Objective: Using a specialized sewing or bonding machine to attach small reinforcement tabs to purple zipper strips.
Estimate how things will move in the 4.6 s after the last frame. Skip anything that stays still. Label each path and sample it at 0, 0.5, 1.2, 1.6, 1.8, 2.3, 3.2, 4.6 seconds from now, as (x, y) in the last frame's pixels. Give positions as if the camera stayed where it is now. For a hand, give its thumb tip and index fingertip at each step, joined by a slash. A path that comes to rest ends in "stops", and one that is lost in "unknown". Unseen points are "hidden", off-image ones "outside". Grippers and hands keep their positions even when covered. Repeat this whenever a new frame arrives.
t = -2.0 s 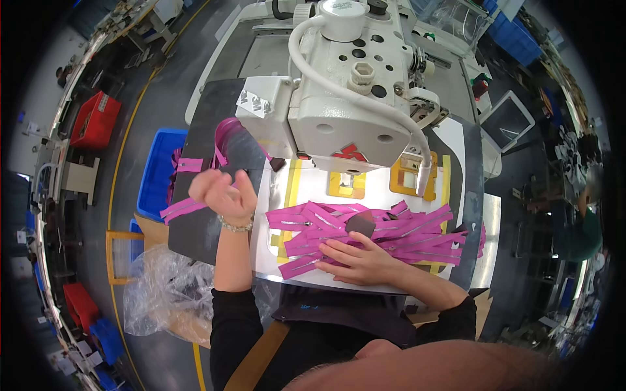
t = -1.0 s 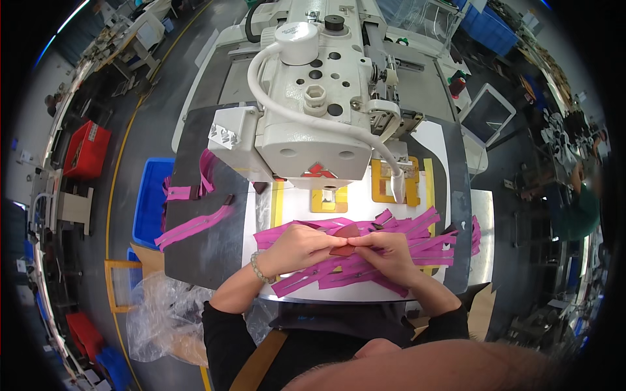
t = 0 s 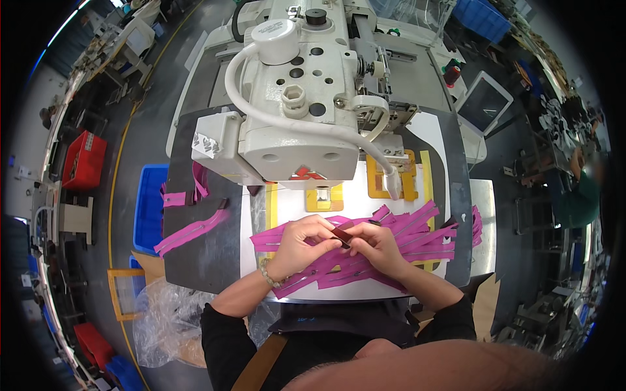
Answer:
left hand: (336, 246)/(335, 241) (337, 237)/(328, 237) (336, 234)/(327, 235) (336, 237)/(327, 237) (336, 237)/(326, 237) (335, 234)/(327, 235) (337, 232)/(327, 235) (334, 238)/(327, 237)

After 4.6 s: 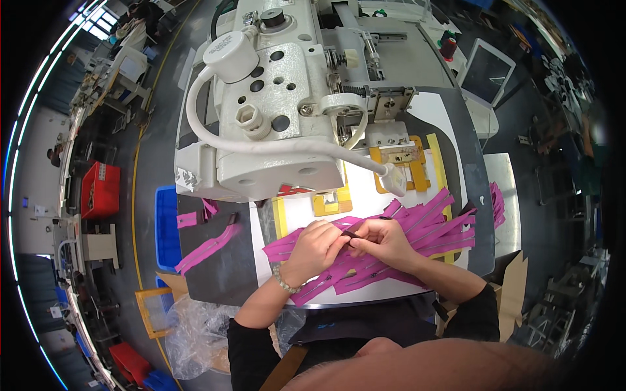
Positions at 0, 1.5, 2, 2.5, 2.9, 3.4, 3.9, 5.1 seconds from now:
small dark brown reinforcement tab: (349, 235) (349, 234) (349, 235) (350, 236) (352, 236) (350, 232) (349, 232) (330, 198)
left hand: (345, 240)/(339, 240) (345, 238)/(340, 241) (347, 239)/(343, 242) (346, 243)/(339, 244) (345, 245)/(339, 247) (346, 235)/(335, 238) (345, 234)/(339, 235) (329, 214)/(324, 193)
right hand: (354, 241)/(354, 241) (351, 244)/(360, 248) (350, 243)/(360, 248) (349, 244)/(359, 247) (349, 244)/(358, 246) (351, 239)/(361, 242) (349, 241)/(358, 245) (330, 192)/(342, 200)

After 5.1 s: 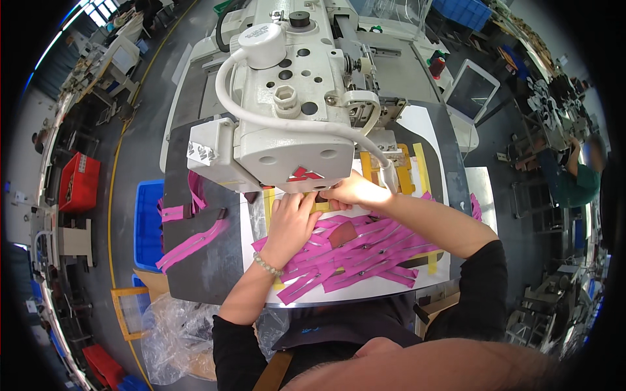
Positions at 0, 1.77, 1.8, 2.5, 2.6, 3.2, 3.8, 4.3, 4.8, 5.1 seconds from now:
purple zipper strip: hidden hidden hidden hidden hidden hidden (370, 241) (377, 217) (370, 192) (371, 188)
left hand: (319, 214)/(315, 193) (306, 215)/(309, 199) (305, 213)/(308, 199) (306, 213)/(308, 208) (306, 213)/(307, 208) (304, 209)/(305, 204) (348, 255)/(353, 235) (329, 231)/(333, 224) (351, 244)/(342, 205) (351, 244)/(340, 203)
right hand: (321, 193)/(332, 201) (349, 213)/(332, 202) (348, 214)/(332, 203) (390, 260)/(385, 249) (391, 261)/(383, 250) (389, 258)/(383, 251) (378, 245)/(377, 242) (420, 219)/(402, 208) (409, 198)/(397, 184) (412, 191)/(403, 174)

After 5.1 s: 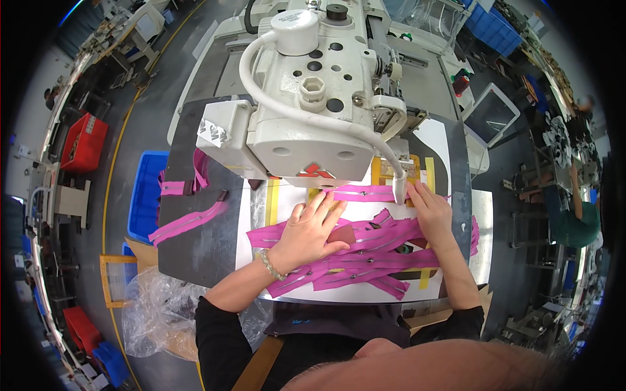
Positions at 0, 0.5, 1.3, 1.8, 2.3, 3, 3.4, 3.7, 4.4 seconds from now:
purple zipper strip: (377, 194) (377, 194) (383, 194) (381, 195) (384, 198) (383, 199) (384, 198) (386, 199) (409, 197)
left hand: (348, 246)/(343, 203) (349, 248)/(343, 202) (338, 258)/(345, 240) (341, 251)/(344, 230) (340, 252)/(341, 224) unknown
right hand: (417, 203)/(410, 185) (437, 195)/(433, 180) (368, 166)/(358, 150) (360, 209)/(354, 196) (368, 209)/(351, 200) (370, 211)/(351, 201) (369, 210)/(353, 201) (369, 210)/(355, 199) (369, 212)/(356, 191)

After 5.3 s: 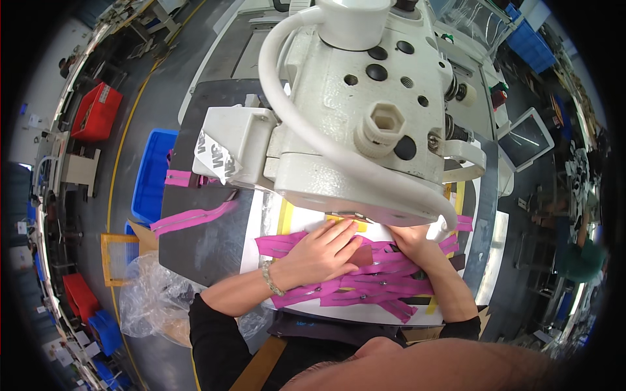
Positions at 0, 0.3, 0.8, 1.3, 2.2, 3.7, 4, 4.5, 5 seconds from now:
right hand: (390, 225)/(383, 209) (391, 226)/(386, 212) (393, 228)/(388, 216) (391, 237)/(387, 226) (394, 233)/(388, 222) (383, 247)/(378, 239) (384, 238)/(380, 228) (386, 233)/(381, 220) (395, 231)/(380, 222)

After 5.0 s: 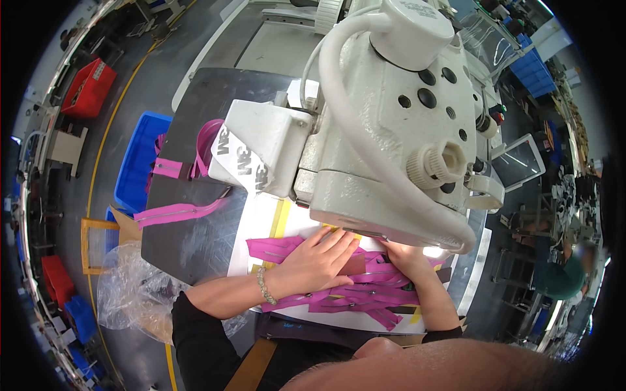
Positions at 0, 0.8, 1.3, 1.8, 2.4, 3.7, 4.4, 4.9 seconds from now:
purple zipper strip: hidden (454, 237) (453, 234) (456, 234) (456, 236) (433, 243) stops
left hand: (350, 283)/(355, 240) (345, 287)/(349, 255) (342, 295)/(345, 256) (349, 283)/(355, 250) (350, 279)/(354, 240) (319, 234)/(333, 219) (327, 234)/(336, 217) (324, 233)/(334, 217)
right hand: (385, 240)/(372, 231) (382, 244)/(376, 235) (377, 240)/(372, 232) (383, 245)/(377, 238) (381, 245)/(378, 234) (366, 241)/(361, 232) (349, 229)/(349, 212) (342, 233)/(349, 213)

